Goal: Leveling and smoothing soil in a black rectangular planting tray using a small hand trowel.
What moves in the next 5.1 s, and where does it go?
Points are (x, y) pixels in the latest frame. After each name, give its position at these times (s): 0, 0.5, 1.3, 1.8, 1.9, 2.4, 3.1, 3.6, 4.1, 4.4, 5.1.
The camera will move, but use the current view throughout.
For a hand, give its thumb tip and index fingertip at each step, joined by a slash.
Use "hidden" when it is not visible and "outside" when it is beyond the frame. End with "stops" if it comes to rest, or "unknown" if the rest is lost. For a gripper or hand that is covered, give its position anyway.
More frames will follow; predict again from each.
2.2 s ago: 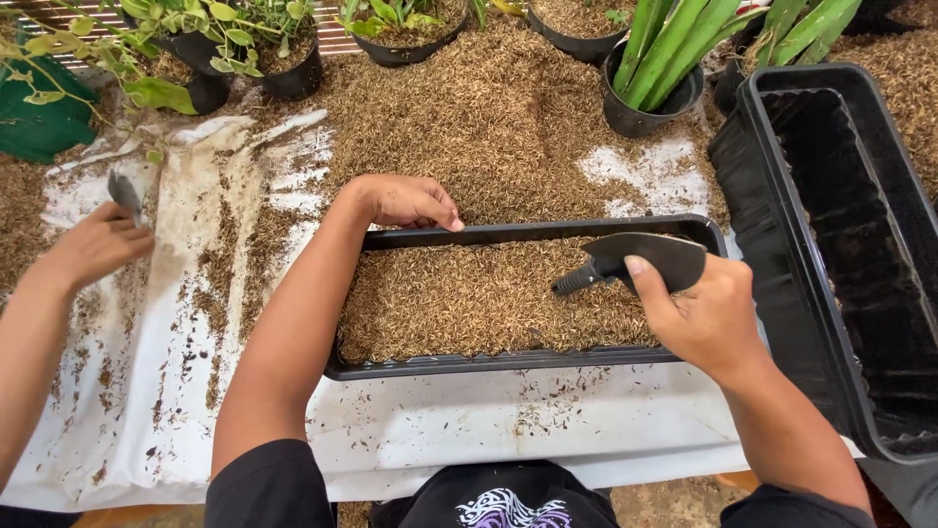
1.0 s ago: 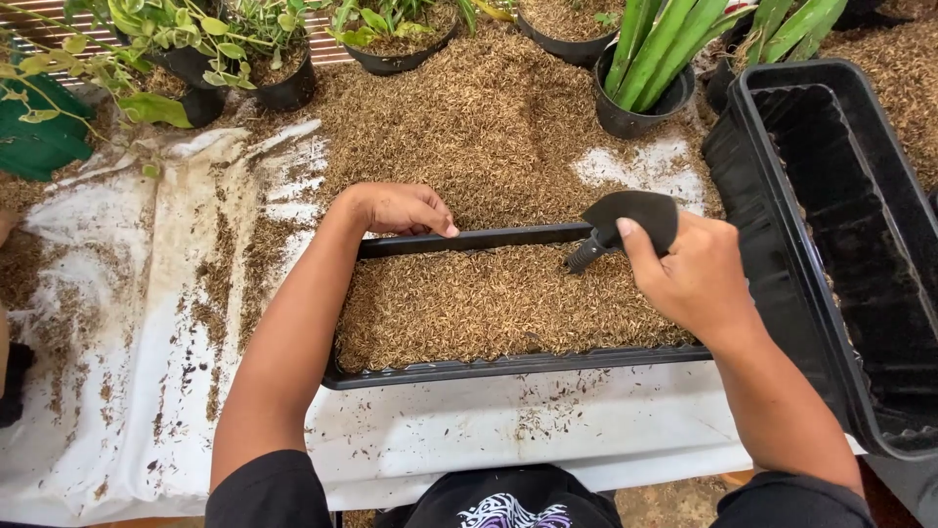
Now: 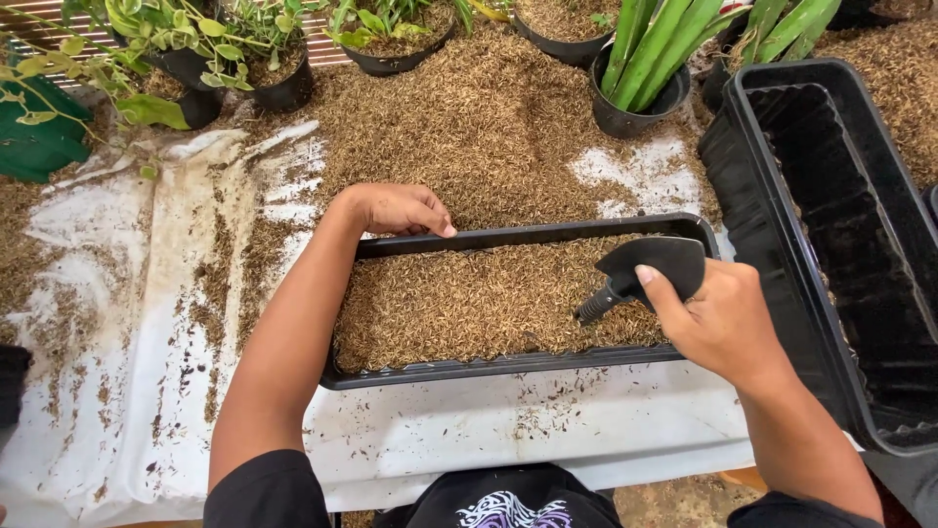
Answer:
black hand trowel: (643, 273) (666, 283) (674, 259) (648, 223) (654, 220) (663, 219) (696, 263) (716, 285) (725, 264) (712, 242) (722, 208)
right hand: (649, 271)/(689, 312) (675, 283)/(716, 324) (676, 258)/(706, 302) (654, 222)/(669, 256) (660, 216)/(678, 251) (668, 217)/(689, 254) (702, 264)/(738, 315) (721, 282)/(748, 324) (728, 261)/(741, 289) (717, 236)/(743, 284) (730, 204)/(726, 195)

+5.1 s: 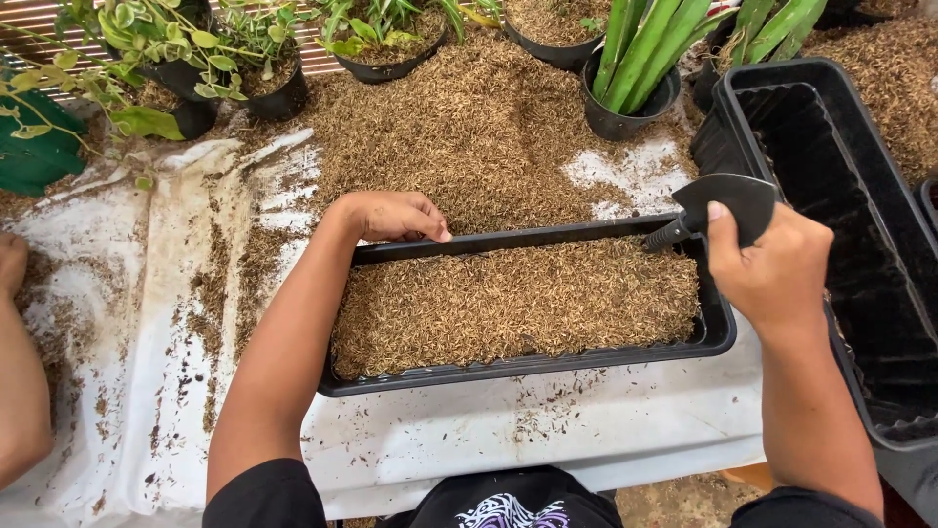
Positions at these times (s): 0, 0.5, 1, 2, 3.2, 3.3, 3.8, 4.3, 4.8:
black hand trowel: (714, 208) (772, 208) (765, 236) (784, 277) (637, 259) (650, 266) (640, 304) (634, 282) (651, 176)
black rectangular tray filled with soil: (522, 307) (522, 307) (522, 307) (518, 308) (452, 307) stops
left hand: (450, 238)/(421, 237) (449, 240)/(428, 244) (447, 238)/(434, 247) (448, 240)/(423, 243) (385, 234)/(383, 243) (383, 232)/(380, 241) (384, 233)/(382, 243) (385, 235)/(386, 243) (296, 182)/(292, 171)
right hand: (721, 204)/(717, 196) (776, 205)/(796, 260) (769, 234)/(796, 278) (790, 271)/(818, 327) (644, 255)/(638, 254) (654, 258)/(647, 255) (643, 294)/(632, 298) (620, 273)/(614, 266) (670, 231)/(683, 201)

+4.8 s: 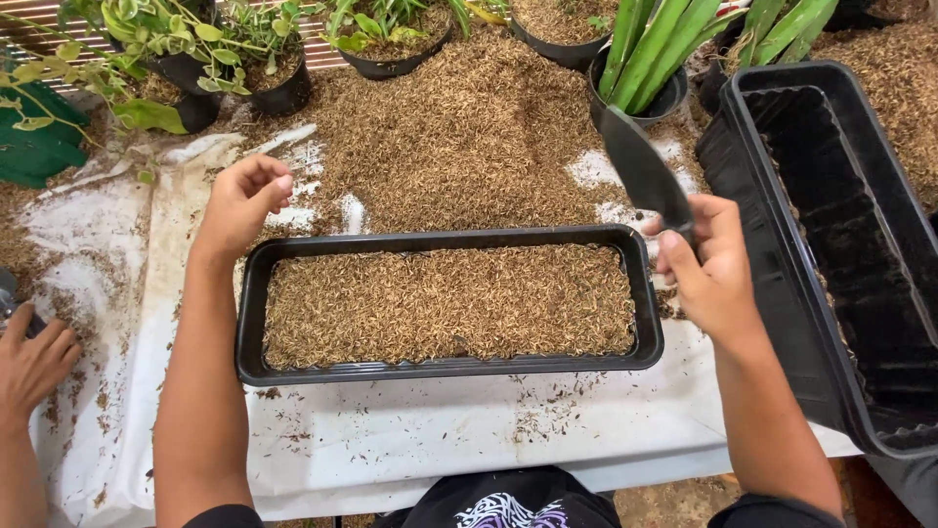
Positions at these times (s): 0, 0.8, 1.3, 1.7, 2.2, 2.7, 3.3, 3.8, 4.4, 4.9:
black hand trowel: (649, 179) (582, 196) (590, 160) (394, 255) (392, 205) (650, 201) (597, 188) (534, 201) (523, 170) (585, 174)
left hand: (294, 182)/(290, 170) (314, 222)/(317, 217) (312, 217)/(321, 216) (310, 221)/(319, 226) (308, 222)/(318, 227) stops
right hand: (668, 234)/(681, 204) (585, 210)/(588, 193) (622, 182)/(619, 167) (446, 260)/(431, 252) (451, 227)/(429, 199) (670, 230)/(679, 213) (610, 205)/(608, 189) (582, 222)/(564, 202) (570, 200)/(562, 164) (602, 202)/(603, 182)

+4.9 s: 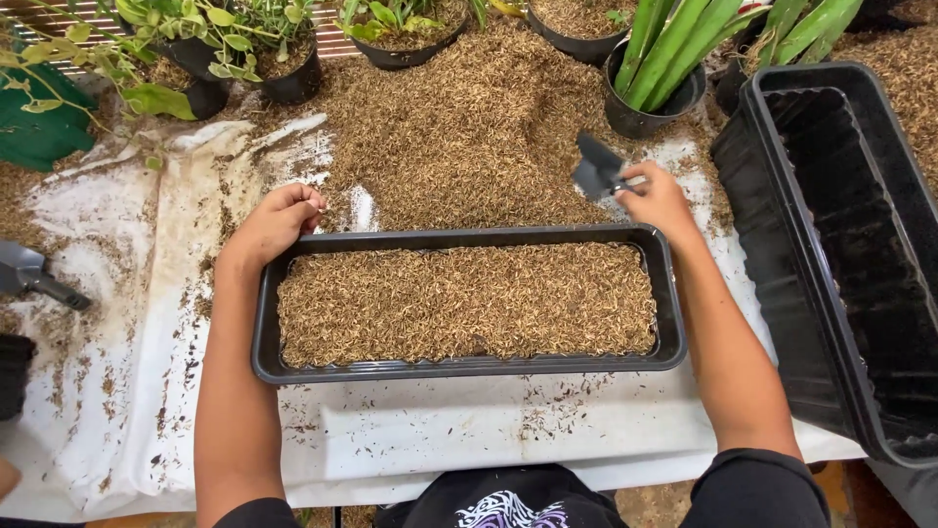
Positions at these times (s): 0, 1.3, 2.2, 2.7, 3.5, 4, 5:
black hand trowel: (601, 169) (605, 175) (591, 200) (617, 174) (608, 181) (579, 180) (643, 247)
right hand: (616, 197)/(619, 177) (648, 221)/(649, 182) (588, 203)/(586, 191) (662, 198)/(649, 177) (660, 220)/(658, 181) (591, 207)/(593, 188) (705, 255)/(679, 236)

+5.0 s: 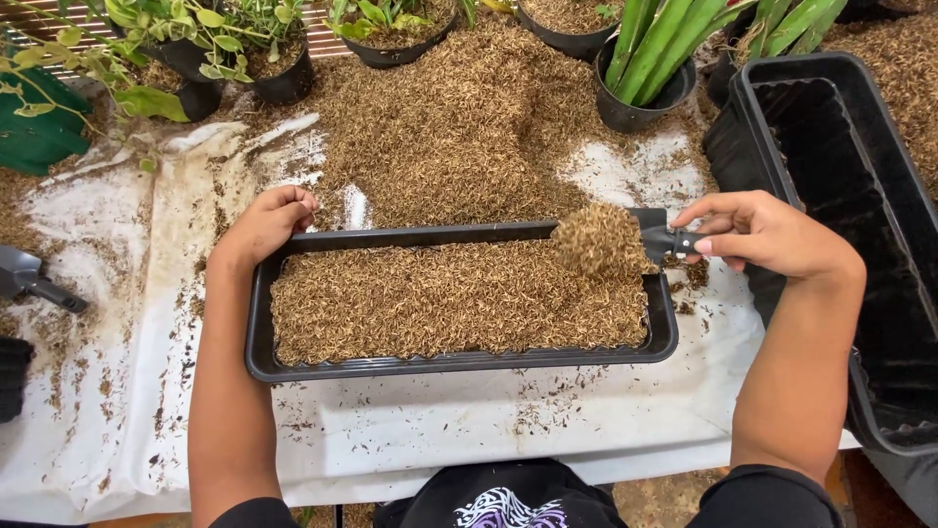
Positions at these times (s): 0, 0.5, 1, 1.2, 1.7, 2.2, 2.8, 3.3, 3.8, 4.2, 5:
black hand trowel: (633, 241) (768, 142) (711, 113) (579, 195) (426, 244) (396, 314) (393, 277) (406, 253) (417, 276) (412, 310) (443, 254)
black rectangular tray filled with soil: (460, 299) (459, 297) (520, 301) (557, 303) stops
left hand: (309, 208)/(312, 217) (307, 208)/(313, 213) (360, 205)/(369, 217) (401, 211)/(408, 218) (412, 219)/(417, 233) (417, 218)/(421, 233) (423, 218)/(428, 231) (413, 219)/(425, 223) (422, 227)/(425, 239) stops
right hand: (695, 247)/(669, 229) (756, 220)/(758, 141) (687, 162)/(682, 145) (534, 234)/(534, 203) (429, 265)/(413, 257) (399, 320)/(389, 323) (397, 269)/(378, 270) (405, 246)/(386, 246) (417, 274)/(408, 283) (408, 314)/(399, 322) (446, 260)/(464, 286)

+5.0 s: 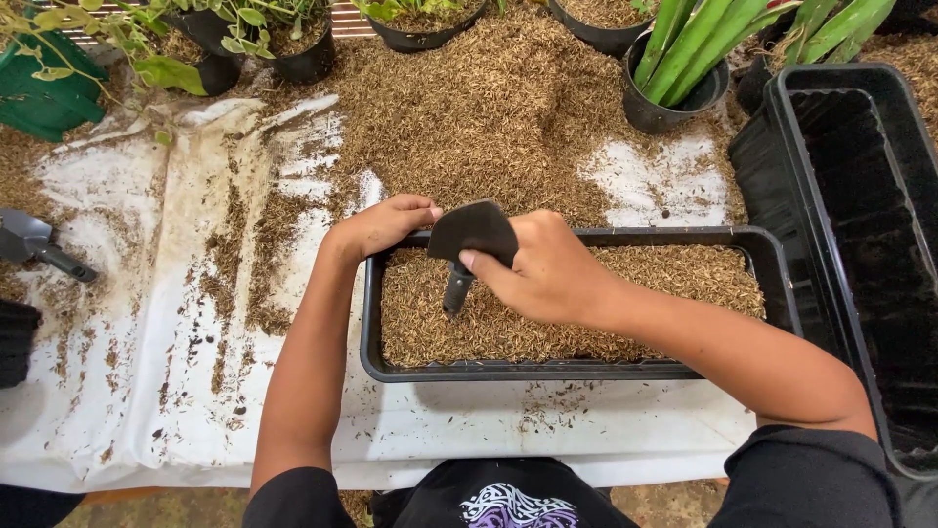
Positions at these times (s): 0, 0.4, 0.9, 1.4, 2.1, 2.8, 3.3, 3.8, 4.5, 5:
black hand trowel: (469, 246) (457, 298) (452, 279) (453, 247) (436, 279) (403, 340) (388, 283) (396, 249) (506, 253) (501, 266)
left hand: (442, 213)/(445, 226) (440, 214)/(439, 227) (440, 214)/(440, 228) (438, 216)/(441, 230) (439, 214)/(440, 230) (433, 217)/(436, 231) (434, 216)/(437, 230) (434, 214)/(435, 229) (431, 218)/(422, 224) (429, 208)/(425, 216)
right hand: (472, 253)/(489, 280) (459, 304)/(463, 322) (453, 275)/(434, 273) (454, 243)/(442, 244) (435, 277)/(412, 277) (403, 333)/(384, 337) (390, 278)/(382, 285) (401, 250)/(411, 265) (510, 258)/(492, 266) (503, 275)/(485, 275)

